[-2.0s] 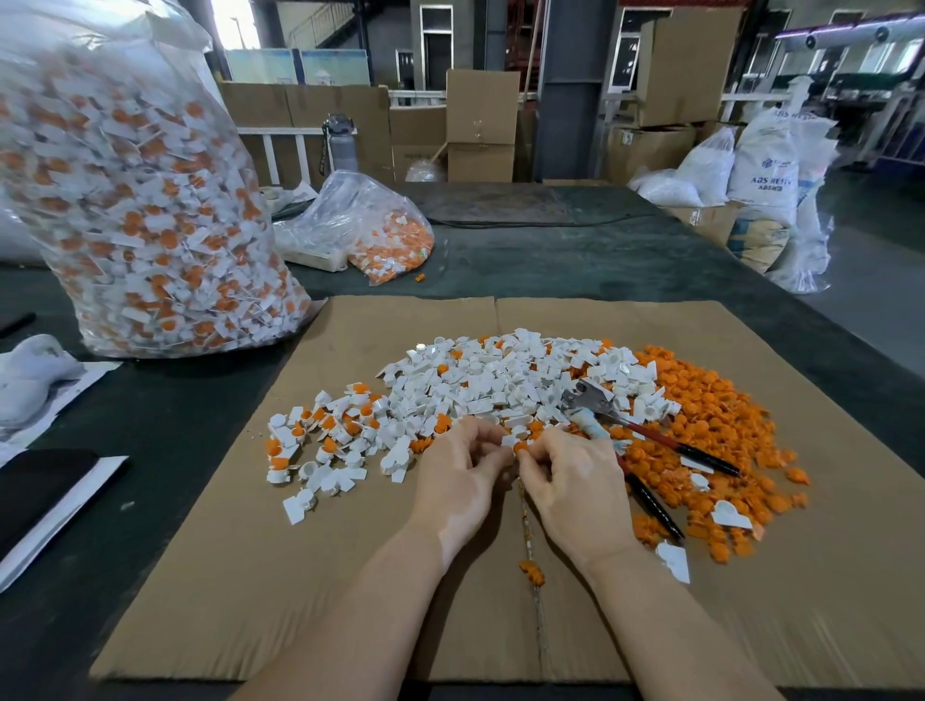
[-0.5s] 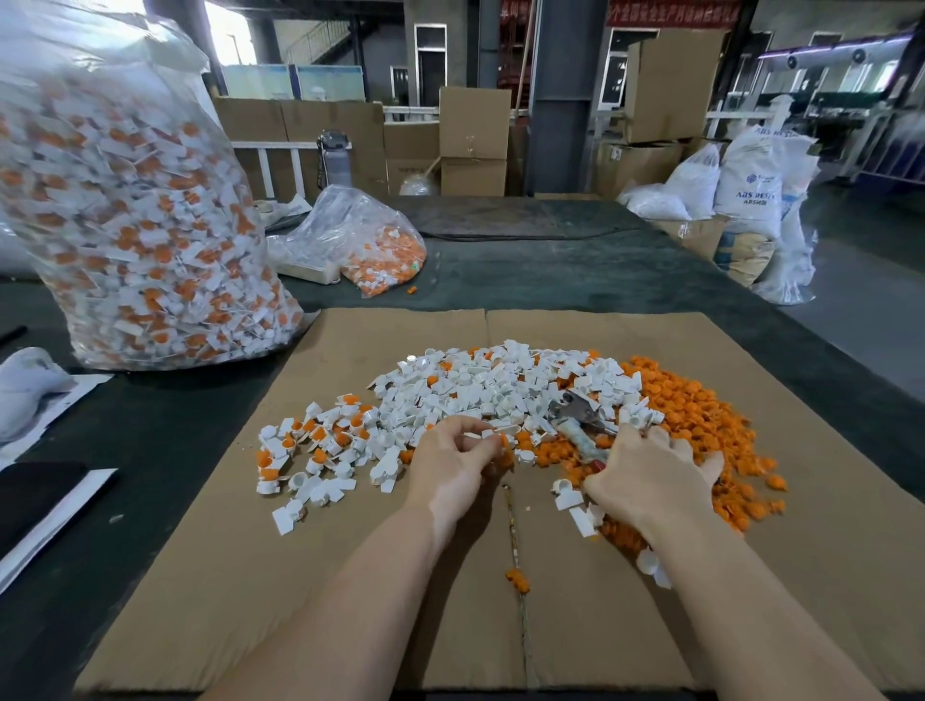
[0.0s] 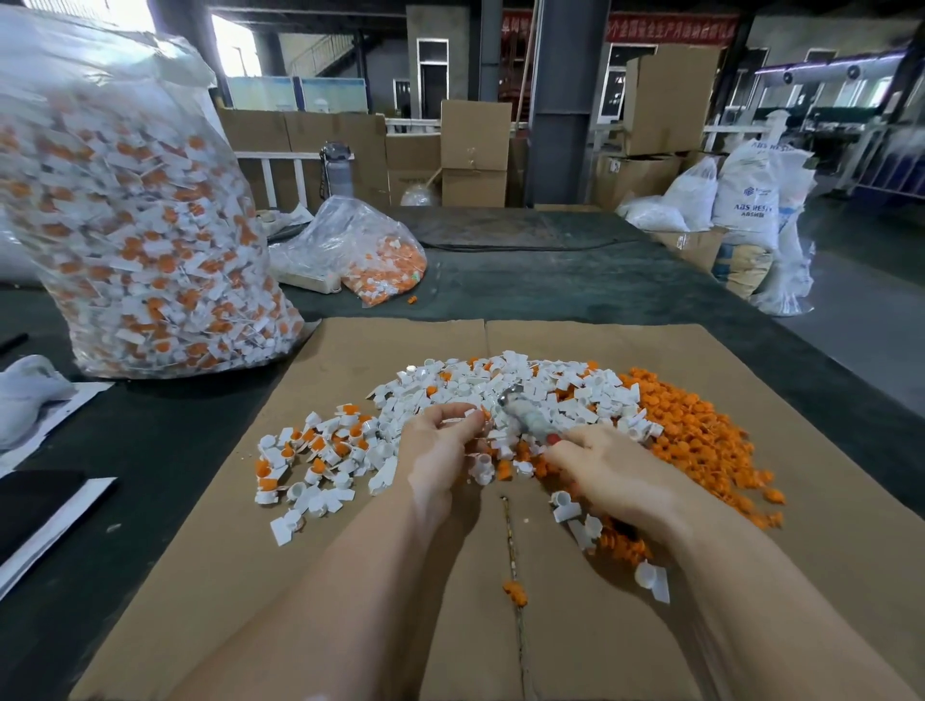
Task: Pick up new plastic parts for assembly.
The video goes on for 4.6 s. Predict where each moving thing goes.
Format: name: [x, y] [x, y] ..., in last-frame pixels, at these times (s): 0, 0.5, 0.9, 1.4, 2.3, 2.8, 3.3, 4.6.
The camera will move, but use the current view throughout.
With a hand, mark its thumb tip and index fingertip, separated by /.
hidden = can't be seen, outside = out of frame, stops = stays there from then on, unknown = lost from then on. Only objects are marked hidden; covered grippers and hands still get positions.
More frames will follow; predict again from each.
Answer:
pliers with red and black handles: [549, 435] [532, 456] [533, 457] [532, 463] [594, 443] stops
white plastic part with orange insert: [480, 415] [471, 416] [471, 415] [475, 427] [493, 457] [499, 469] [497, 460] hidden
left hand: [482, 413]/[479, 411] [469, 415]/[463, 413] [470, 419]/[466, 416] [474, 431]/[472, 428] [487, 449]/[499, 439] [507, 478]/[512, 442] [498, 463]/[504, 437] [490, 461]/[492, 433]
right hand: [543, 444]/[560, 472] [532, 480]/[533, 492] [525, 473]/[532, 479] [511, 474]/[531, 476] [509, 473]/[501, 461] [518, 473]/[508, 459] [510, 469]/[512, 465] [544, 501]/[537, 478]

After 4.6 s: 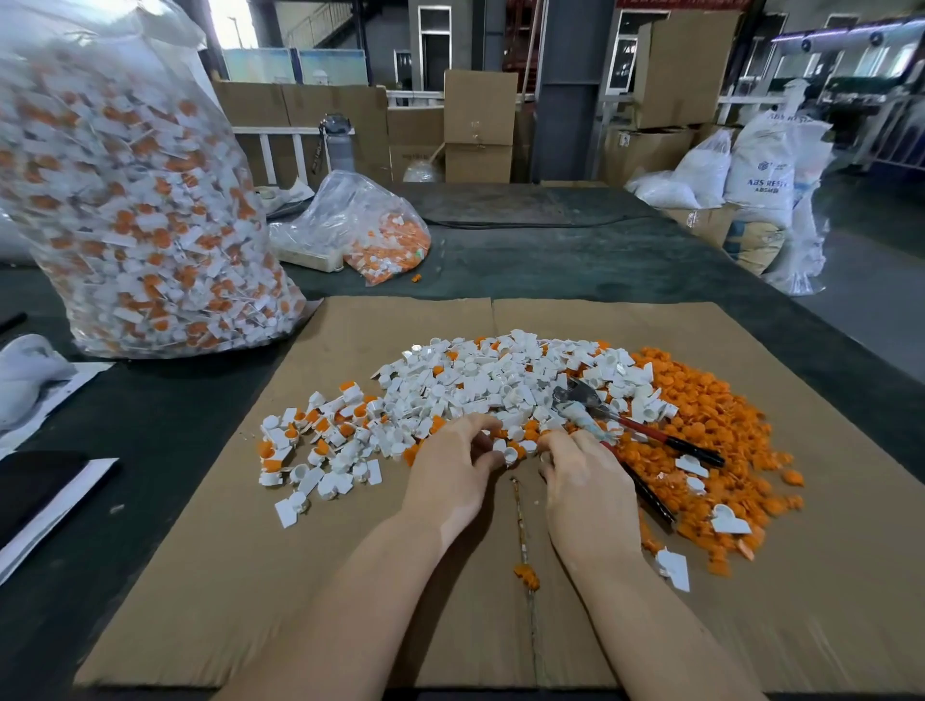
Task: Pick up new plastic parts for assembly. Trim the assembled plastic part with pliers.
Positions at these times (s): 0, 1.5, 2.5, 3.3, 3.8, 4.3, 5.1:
small orange plastic insert: hidden hidden [524, 452] [520, 453] [516, 449] [516, 453] [517, 434]
left hand: [499, 442]/[501, 414] [502, 435]/[504, 427] [515, 444]/[518, 442] [513, 447]/[519, 447] [503, 435]/[513, 434] [506, 439]/[516, 436] [513, 426]/[513, 418]
right hand: [554, 483]/[547, 459] [525, 464]/[530, 458] [535, 454]/[529, 437] [531, 467]/[533, 467] [523, 455]/[524, 435] [521, 459]/[516, 437] [602, 424]/[635, 405]

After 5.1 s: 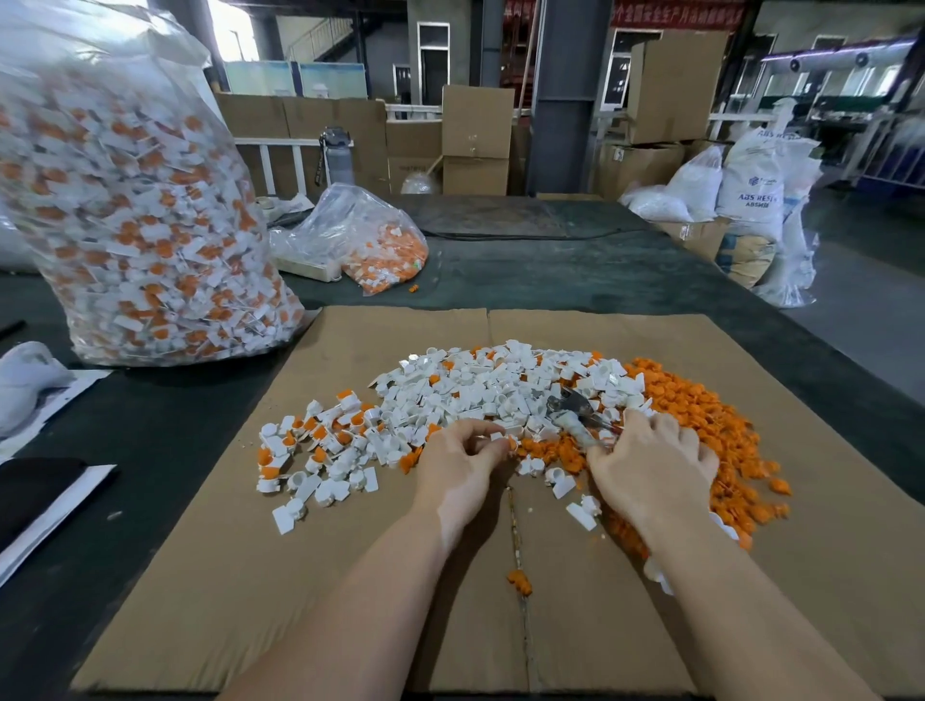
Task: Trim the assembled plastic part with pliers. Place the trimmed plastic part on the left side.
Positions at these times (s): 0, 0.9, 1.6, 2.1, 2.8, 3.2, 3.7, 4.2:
pliers with red and black handles: [598, 434] [544, 437] [544, 442] [593, 428] stops
small white plastic part: [502, 437] [478, 394] [482, 404] [481, 436] [494, 452] [493, 455] [421, 417] [363, 412]
small orange plastic insert: [512, 442] [487, 397] [489, 405] hidden hidden [496, 463] [426, 410] [360, 412]
left hand: [507, 434]/[508, 426] [481, 395]/[482, 390] [480, 408]/[482, 404] [482, 432]/[489, 414] [509, 471]/[513, 431] [508, 470]/[510, 435] [432, 413]/[435, 404] [362, 404]/[359, 386]
right hand: [595, 432]/[627, 415] [543, 439]/[540, 469] [519, 439]/[543, 467] [573, 426]/[606, 402] [507, 464]/[500, 460] [508, 472]/[506, 459] [517, 454]/[517, 452] [535, 450]/[532, 456]

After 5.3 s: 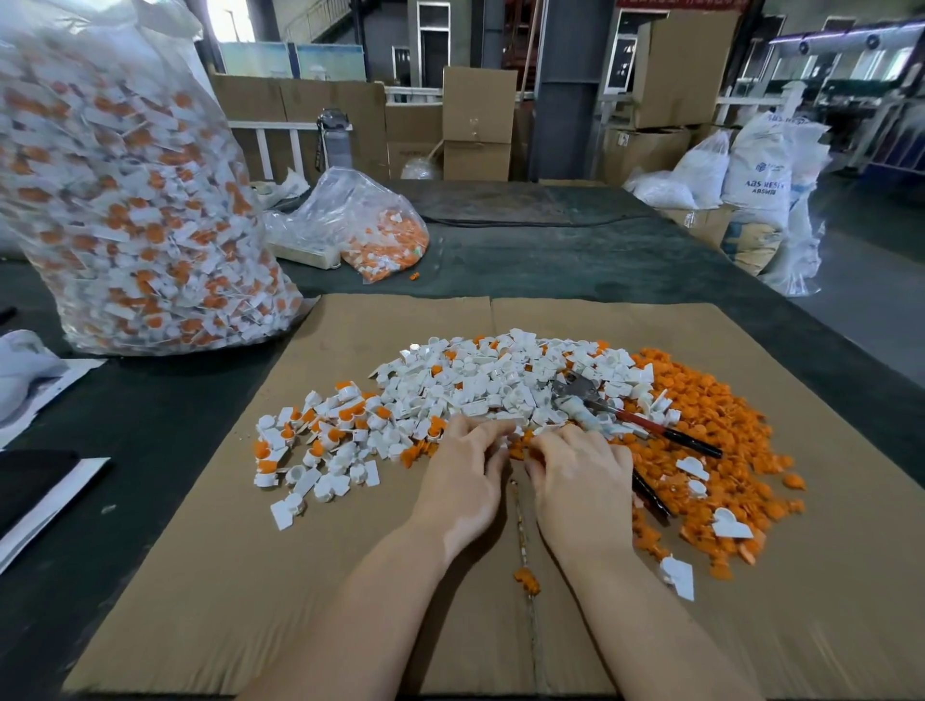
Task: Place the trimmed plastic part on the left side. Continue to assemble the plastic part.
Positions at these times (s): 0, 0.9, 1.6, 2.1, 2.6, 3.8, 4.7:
small orange plastic insert: hidden [534, 438] [529, 442] [526, 446] [517, 442] [518, 445] [512, 433]
left hand: [506, 437]/[516, 412] [526, 438]/[527, 425] [508, 433]/[515, 419] [515, 445]/[520, 432] [503, 440]/[515, 424] [514, 440]/[518, 424] [507, 428]/[505, 422]
right hand: [538, 475]/[539, 466] [546, 437]/[541, 432] [538, 442]/[530, 429] [530, 449]/[531, 445] [525, 443]/[531, 425] [520, 453]/[513, 427] [589, 419]/[634, 390]

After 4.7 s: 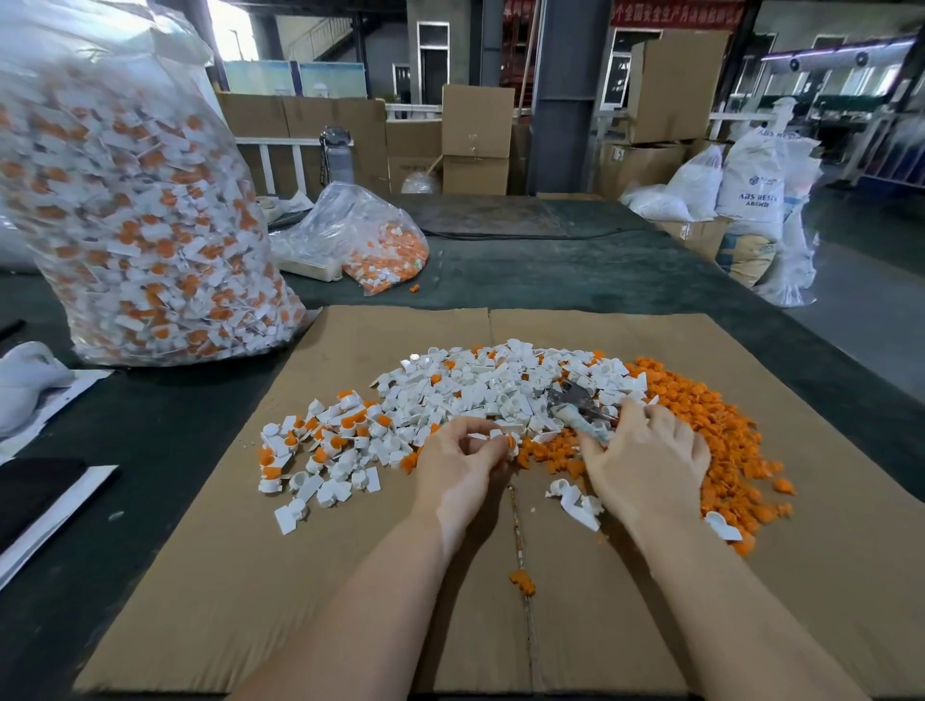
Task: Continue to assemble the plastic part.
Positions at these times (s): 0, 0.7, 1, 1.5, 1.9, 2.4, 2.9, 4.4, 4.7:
pliers with red and black handles: [601, 428] [550, 413] [533, 435] [534, 439] [578, 425] [598, 424] stops
small white plastic part: [497, 434] [482, 399] [467, 395] [469, 402] [473, 427] [485, 436] [505, 451] hidden hidden
small orange plastic insert: [509, 439] [491, 400] [476, 396] [477, 403] [484, 419] [493, 439] [504, 460] hidden hidden
left hand: [504, 435]/[502, 429] [485, 399]/[482, 397] [468, 395]/[464, 392] [471, 401]/[464, 399] [476, 425]/[480, 413] [494, 430]/[499, 425] [512, 467]/[514, 432] [461, 418]/[469, 404] [513, 446]/[514, 429]
right hand: [584, 426]/[627, 397] [547, 420]/[563, 454] [530, 442]/[533, 476] [522, 440]/[536, 467] [564, 425]/[591, 424] [539, 444]/[534, 418] [526, 455]/[518, 444] [532, 464]/[532, 452] [519, 460]/[527, 453]

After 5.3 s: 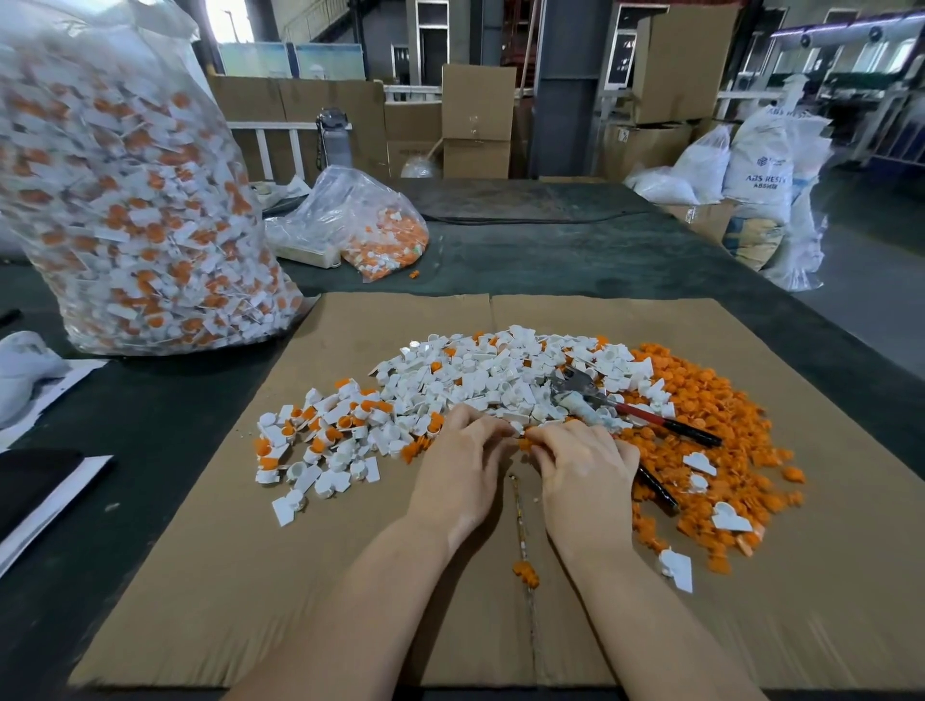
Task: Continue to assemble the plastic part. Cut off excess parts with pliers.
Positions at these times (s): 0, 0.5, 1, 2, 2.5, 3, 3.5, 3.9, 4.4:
pliers with red and black handles: [604, 412] [604, 412] [604, 412] [604, 412] [604, 412] [604, 412] [604, 412] [602, 419] [569, 398]
small white plastic part: hidden [494, 428] [493, 423] [513, 439] [504, 432] [506, 433] [502, 427] [500, 419] [487, 393]
small orange plastic insert: hidden [529, 434] [530, 433] [525, 446] [513, 440] [515, 442] [513, 434] [511, 425] [499, 396]
left hand: [510, 430]/[515, 417] [507, 428]/[513, 426] [497, 423]/[500, 417] [513, 441]/[517, 446] [498, 436]/[505, 431] [504, 435]/[512, 425] [507, 432]/[505, 426] [506, 421]/[504, 420] [497, 394]/[492, 392]
right hand: [536, 452]/[532, 442] [538, 446]/[538, 443] [537, 440]/[540, 445] [530, 454]/[539, 474] [513, 456]/[517, 427] [518, 450]/[513, 429] [532, 428]/[538, 404] [600, 436]/[625, 405] [562, 410]/[584, 429]

